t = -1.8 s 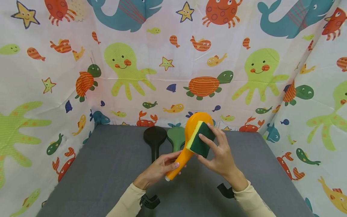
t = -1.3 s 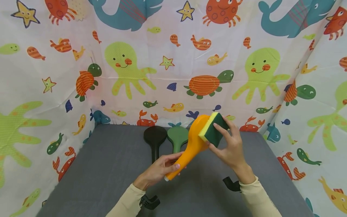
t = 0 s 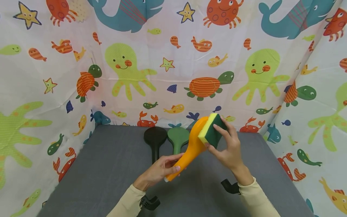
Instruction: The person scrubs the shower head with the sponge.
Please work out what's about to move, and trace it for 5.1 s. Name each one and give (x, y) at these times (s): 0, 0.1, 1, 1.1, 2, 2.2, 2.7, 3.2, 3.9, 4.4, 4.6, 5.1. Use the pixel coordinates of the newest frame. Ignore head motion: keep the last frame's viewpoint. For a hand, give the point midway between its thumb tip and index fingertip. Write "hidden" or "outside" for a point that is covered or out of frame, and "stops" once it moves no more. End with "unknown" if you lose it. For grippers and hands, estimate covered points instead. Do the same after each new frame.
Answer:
orange shower head: (192, 149) (193, 149) (189, 150) (187, 147) (190, 145) (190, 146) (187, 146) (187, 146) (188, 151) (187, 150) (188, 150) (190, 159)
yellow and green sponge: (213, 131) (215, 129) (204, 138) (200, 141) (210, 132) (213, 131) (210, 136) (211, 137) (222, 135) (219, 138) (222, 139) (223, 139)
left hand: (185, 159) (185, 160) (186, 158) (186, 159) (183, 157) (182, 157) (181, 156) (180, 156) (178, 160) (178, 159) (178, 160) (176, 166)
right hand: (211, 134) (214, 132) (203, 144) (200, 147) (210, 137) (213, 136) (208, 142) (210, 142) (223, 136) (220, 142) (222, 141) (227, 136)

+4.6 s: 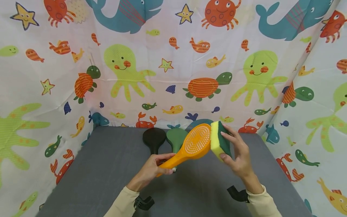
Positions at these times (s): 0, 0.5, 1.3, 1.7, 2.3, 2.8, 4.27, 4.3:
orange shower head: (187, 151) (189, 160) (185, 155) (186, 152) (185, 146) stops
yellow and green sponge: (220, 140) (222, 140) (219, 137) (217, 137) (208, 137) (203, 141) (197, 146) (197, 146)
left hand: (177, 162) (175, 167) (176, 163) (178, 163) (179, 155) (181, 153) (180, 150) (180, 150)
right hand: (221, 142) (226, 137) (220, 138) (217, 139) (206, 142) (200, 146) (195, 151) (195, 151)

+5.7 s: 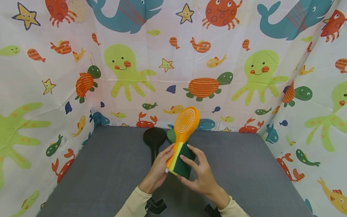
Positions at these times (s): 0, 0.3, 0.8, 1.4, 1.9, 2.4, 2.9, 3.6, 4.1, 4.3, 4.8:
orange shower head: (181, 137) (181, 136) (181, 136) (182, 136) (183, 139) (185, 140) (185, 141) (186, 143) stops
yellow and green sponge: (182, 160) (185, 156) (182, 160) (191, 152) (199, 145) (205, 140) (202, 143) (209, 137) (205, 141) (208, 138) (208, 137)
left hand: (177, 145) (178, 146) (177, 145) (177, 146) (177, 149) (178, 150) (179, 150) stops
right hand: (181, 164) (184, 160) (182, 164) (189, 155) (196, 148) (201, 144) (199, 147) (205, 140) (201, 145) (204, 141) (204, 140)

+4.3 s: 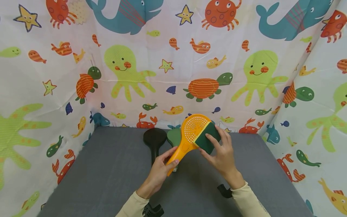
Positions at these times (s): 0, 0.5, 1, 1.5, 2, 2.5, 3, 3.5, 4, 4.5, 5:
yellow and green sponge: (208, 138) (207, 138) (204, 140) (210, 134) (203, 141) (208, 135) (209, 134) (206, 136) (206, 133) (201, 135) (204, 132)

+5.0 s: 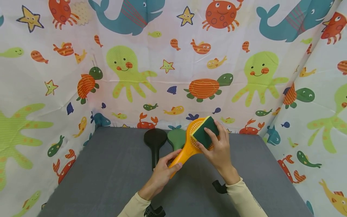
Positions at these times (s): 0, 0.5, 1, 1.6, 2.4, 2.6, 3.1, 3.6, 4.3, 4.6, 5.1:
orange shower head: (189, 147) (189, 150) (190, 150) (191, 147) (189, 146) (190, 145) (188, 140) (187, 139) (187, 140) (185, 138) (184, 136)
yellow and green sponge: (205, 133) (201, 136) (203, 133) (211, 130) (205, 139) (208, 138) (198, 143) (195, 145) (193, 146) (189, 150) (186, 154)
left hand: (184, 155) (185, 156) (186, 157) (184, 156) (184, 153) (184, 153) (181, 151) (182, 152) (179, 149) (178, 149) (177, 147)
right hand: (202, 136) (198, 139) (199, 137) (206, 134) (202, 143) (204, 142) (196, 148) (193, 150) (192, 151) (188, 155) (184, 160)

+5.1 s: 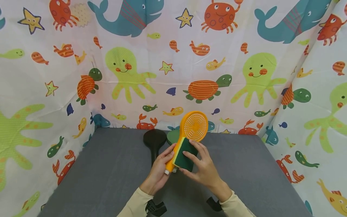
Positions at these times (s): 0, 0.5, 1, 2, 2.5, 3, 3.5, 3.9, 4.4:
orange shower head: (184, 136) (181, 138) (181, 138) (180, 142) (182, 143) (184, 145) (184, 143) (186, 141) (193, 142)
yellow and green sponge: (185, 154) (182, 159) (184, 154) (192, 146) (203, 139) (213, 137) (222, 137) (224, 144) (226, 150)
left hand: (176, 147) (176, 148) (176, 148) (175, 149) (176, 151) (177, 152) (178, 152) (182, 149) (191, 148)
right hand: (183, 160) (181, 165) (182, 160) (190, 151) (201, 143) (211, 140) (219, 139) (222, 146) (224, 152)

